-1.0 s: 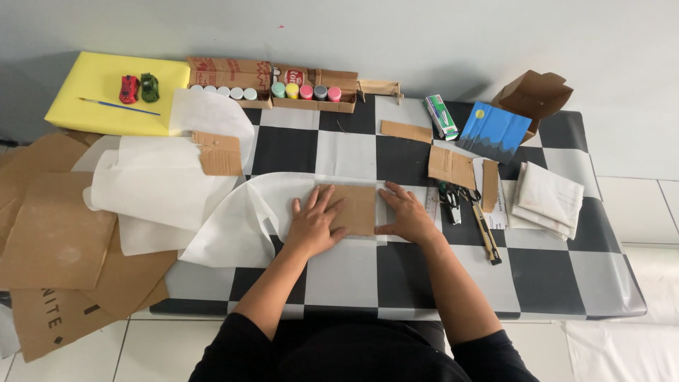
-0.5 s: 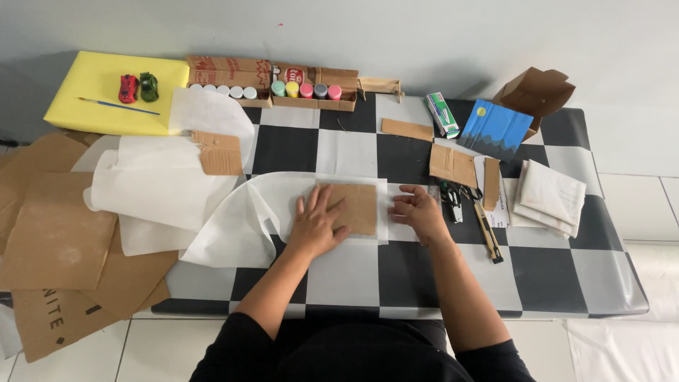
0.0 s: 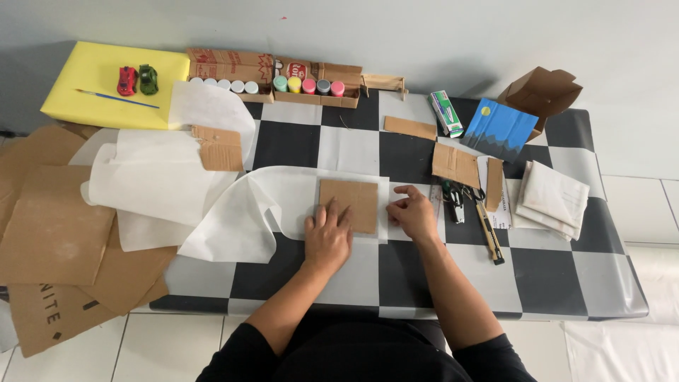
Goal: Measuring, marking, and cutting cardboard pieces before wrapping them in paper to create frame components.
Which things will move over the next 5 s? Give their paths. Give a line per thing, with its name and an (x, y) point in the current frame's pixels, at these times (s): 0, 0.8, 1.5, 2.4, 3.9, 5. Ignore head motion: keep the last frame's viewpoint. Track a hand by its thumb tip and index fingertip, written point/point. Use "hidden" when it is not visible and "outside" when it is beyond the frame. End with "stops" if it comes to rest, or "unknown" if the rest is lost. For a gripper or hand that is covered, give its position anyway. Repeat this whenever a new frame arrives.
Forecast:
square brown cardboard piece: (349, 207) (342, 204) (341, 204) (350, 207) (351, 208) (409, 171)
left hand: (348, 229)/(350, 211) (337, 221)/(338, 207) (324, 212)/(316, 184) (350, 221)/(336, 193) (305, 217)/(282, 182) (306, 215)/(282, 180)
right hand: (390, 210)/(395, 194) (383, 208)/(384, 191) (383, 217)/(380, 193) (383, 219)/(387, 188) (386, 218)/(375, 198) (379, 218)/(401, 187)

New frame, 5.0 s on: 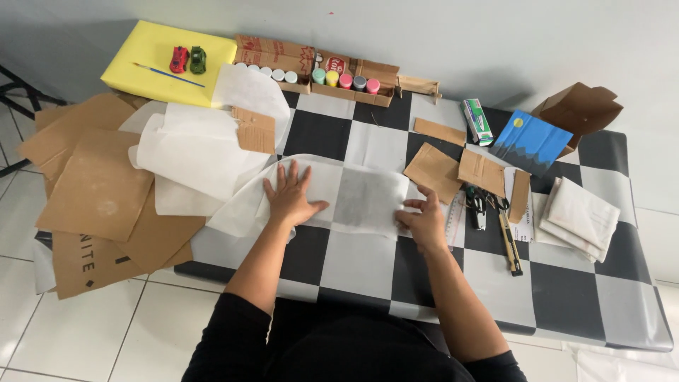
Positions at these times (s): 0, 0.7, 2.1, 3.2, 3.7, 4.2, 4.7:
translucent white paper sheet: (306, 197) (305, 198) (285, 190) (285, 193) stops
left hand: (328, 204)/(308, 169) (323, 201)/(308, 170) (309, 186)/(298, 182) (266, 192)/(262, 180) (268, 183)/(274, 163) (291, 194)/(293, 177) (297, 195)/(298, 178)
right hand: (398, 216)/(423, 188) (398, 194)/(400, 193) (321, 217)/(325, 189) (314, 234)/(318, 208) (318, 234)/(316, 211) (342, 187)/(342, 177) (330, 188)/(332, 186)

